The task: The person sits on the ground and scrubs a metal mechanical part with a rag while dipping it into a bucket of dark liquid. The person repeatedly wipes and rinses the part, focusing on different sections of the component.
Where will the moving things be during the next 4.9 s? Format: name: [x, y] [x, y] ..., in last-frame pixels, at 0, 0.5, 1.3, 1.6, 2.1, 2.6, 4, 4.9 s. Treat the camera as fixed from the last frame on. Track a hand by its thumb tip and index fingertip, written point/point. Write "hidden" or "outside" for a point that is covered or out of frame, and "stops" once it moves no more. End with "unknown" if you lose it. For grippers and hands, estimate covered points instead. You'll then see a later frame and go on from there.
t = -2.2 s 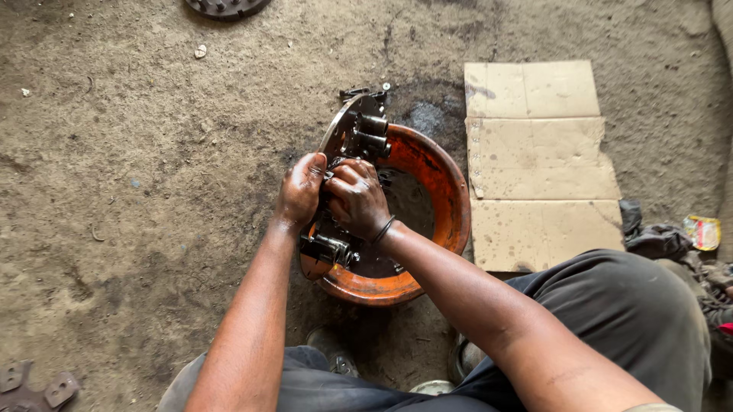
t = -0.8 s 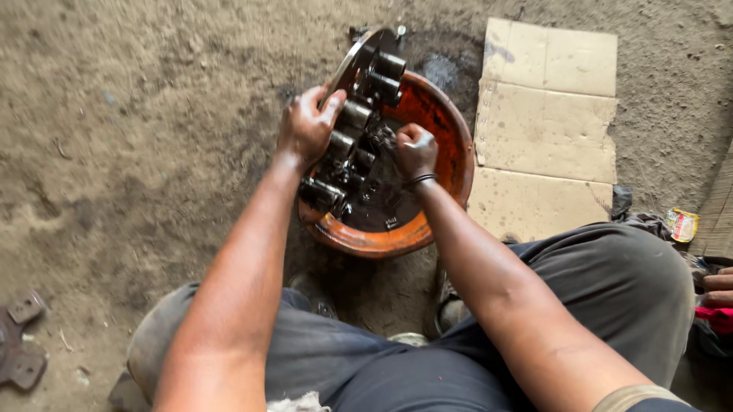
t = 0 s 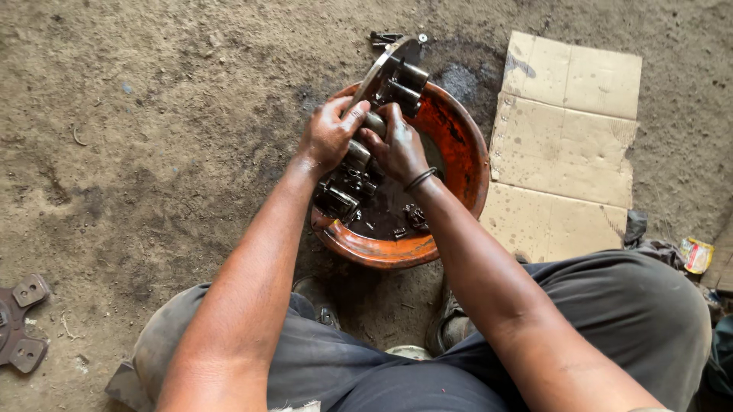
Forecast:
round metal plate with cylindrical posts: [364, 128] [364, 136] [370, 138] [370, 139] [366, 149] [369, 146] [370, 138] [376, 150]
left hand: [364, 104]/[366, 107] [364, 110]/[369, 115] [372, 113]/[374, 121] [374, 115]/[376, 120] [370, 118]/[377, 123] [374, 118]/[376, 125] [370, 112]/[374, 119] [374, 121]/[379, 116]
right hand: [361, 130]/[379, 113] [363, 137]/[381, 120] [363, 136]/[371, 129] [367, 139]/[374, 145] [383, 141]/[388, 125] [373, 148]/[375, 143] [367, 137]/[372, 129] [370, 156]/[377, 157]

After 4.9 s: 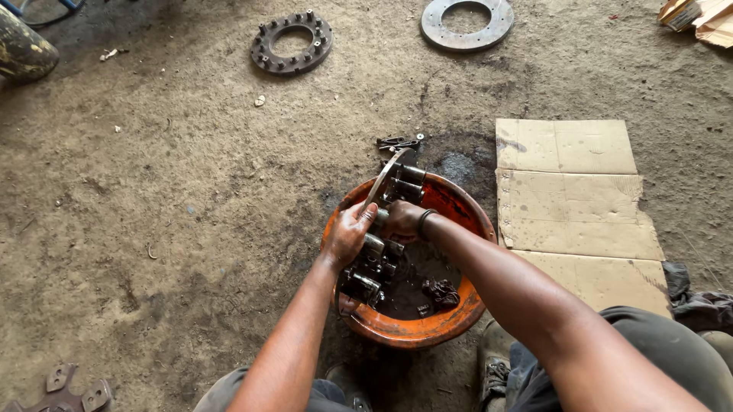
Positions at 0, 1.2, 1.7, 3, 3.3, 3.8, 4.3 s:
round metal plate with cylindrical posts: [381, 229] [377, 225] [376, 221] [373, 228] [372, 228] [371, 229] [369, 241]
left hand: [375, 205]/[381, 199] [378, 206]/[374, 190] [374, 204]/[374, 194] [375, 208]/[373, 196] [371, 207]/[364, 194] [368, 209]/[373, 198] [361, 203]/[361, 185]
right hand: [381, 234]/[389, 234] [374, 221]/[380, 220] [387, 221]/[389, 207] [375, 215]/[381, 213] [373, 211]/[372, 222] [372, 216]/[392, 198] [369, 218]/[364, 181]

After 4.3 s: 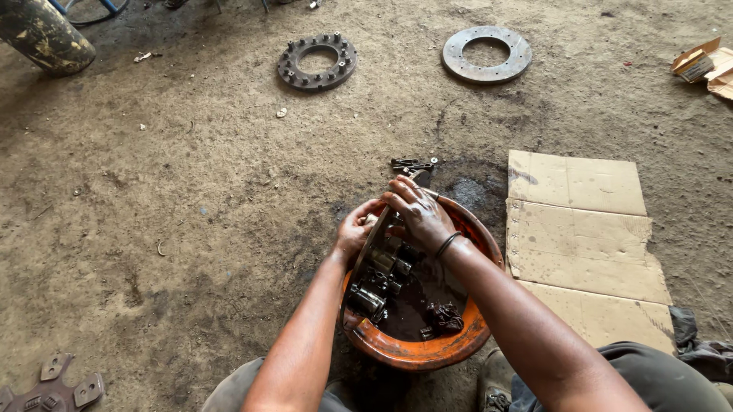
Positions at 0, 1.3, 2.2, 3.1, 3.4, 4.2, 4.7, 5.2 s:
round metal plate with cylindrical posts: [384, 254] [380, 229] [378, 234] stops
left hand: [378, 219]/[379, 202] [379, 205]/[368, 190] [381, 205]/[374, 207] [381, 208]/[375, 206] [377, 206]/[373, 196] [377, 206]/[373, 205] [380, 204]/[375, 190] [378, 205]/[374, 199]
right hand: [387, 231]/[384, 196] [436, 228]/[438, 226] [427, 291]/[440, 275] [432, 288]/[442, 276] [433, 297]/[440, 284] [424, 285]/[432, 281] [427, 293]/[433, 291] [424, 293]/[432, 283]

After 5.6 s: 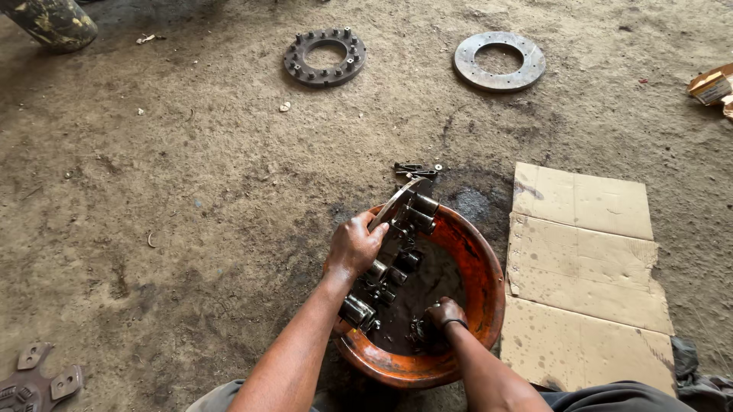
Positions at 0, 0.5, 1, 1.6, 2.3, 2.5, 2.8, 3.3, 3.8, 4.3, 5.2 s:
small steel sleeve: hidden hidden [444, 295] [446, 288] [450, 287] [453, 281] [444, 292] [438, 295] [439, 297] [436, 301] [444, 302]
left hand: [386, 225]/[379, 227] [387, 221]/[380, 218] [378, 215]/[372, 219] [383, 213]/[372, 225] [384, 214]/[373, 221] [385, 214]/[376, 218] [385, 216]/[379, 212] [386, 219]/[380, 223] [388, 218]/[380, 217] [388, 221]/[381, 219] [389, 221]/[381, 225]
right hand: [428, 311]/[436, 306] [422, 308]/[432, 303] [430, 294]/[440, 288] [431, 295]/[444, 276] [437, 290]/[454, 281] [442, 285]/[457, 275] [435, 301]/[450, 277] [432, 307]/[446, 282] [433, 310]/[445, 285] [432, 314]/[443, 290] [444, 317]/[449, 286]

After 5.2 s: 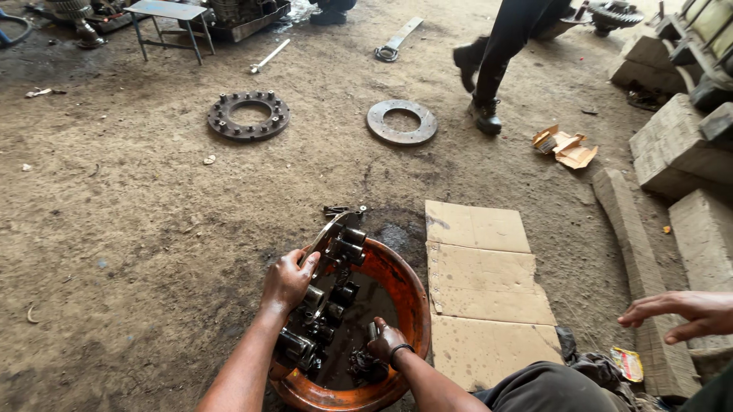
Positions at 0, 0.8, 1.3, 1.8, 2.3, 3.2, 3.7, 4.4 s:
small steel sleeve: [373, 331] [586, 123] [512, 147] [377, 284] [381, 311] [377, 328] [390, 322] [400, 303]
left hand: [316, 252]/[308, 259] [329, 254]/[323, 249] [332, 254]/[326, 252] [326, 259]/[321, 257] [324, 261]/[318, 259] [324, 256]/[319, 260] [319, 258]/[313, 250] [316, 253]/[311, 256]
right hand: [374, 345]/[377, 315] [569, 143]/[593, 115] [502, 171]/[527, 127] [378, 296]/[385, 265] [378, 326]/[387, 297] [381, 340]/[382, 309] [382, 335]/[389, 310] [408, 294]/[395, 296]

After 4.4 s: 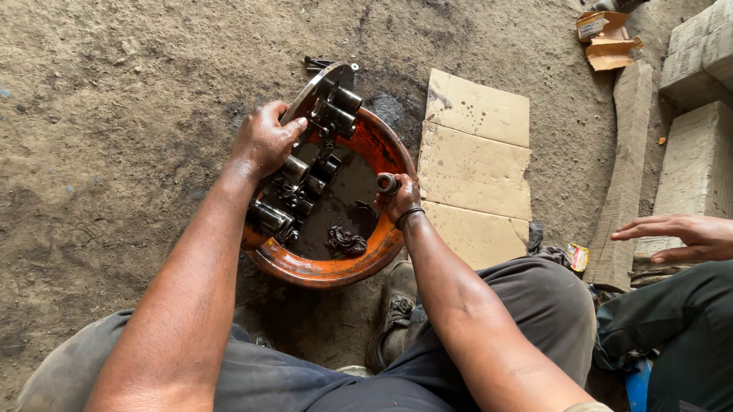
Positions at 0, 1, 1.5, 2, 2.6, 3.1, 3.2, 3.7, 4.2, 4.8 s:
round metal plate with cylindrical posts: [302, 156] [314, 148] [315, 147] [319, 146] [313, 154] [309, 158] [308, 158] [310, 164] [314, 164] [318, 163]
small steel sleeve: [387, 183] [372, 193] [366, 203] [364, 193] hidden hidden hidden hidden [372, 195] [372, 195]
left hand: [302, 119]/[294, 122] [309, 120]/[303, 120] [309, 121]/[306, 123] [311, 121]/[308, 123] [315, 123]/[300, 133] [319, 125]/[316, 139] [320, 126]/[317, 135] [318, 133]/[312, 142] [320, 135]/[311, 147] [324, 138]/[316, 151]
right hand: [397, 176]/[383, 175] [382, 183]/[379, 190] [377, 201]/[375, 201] [376, 197]/[378, 195] [292, 188]/[300, 166] [302, 165]/[310, 153] [299, 172]/[307, 158] [298, 181]/[301, 178] [308, 175]/[314, 163] [306, 181]/[309, 168]

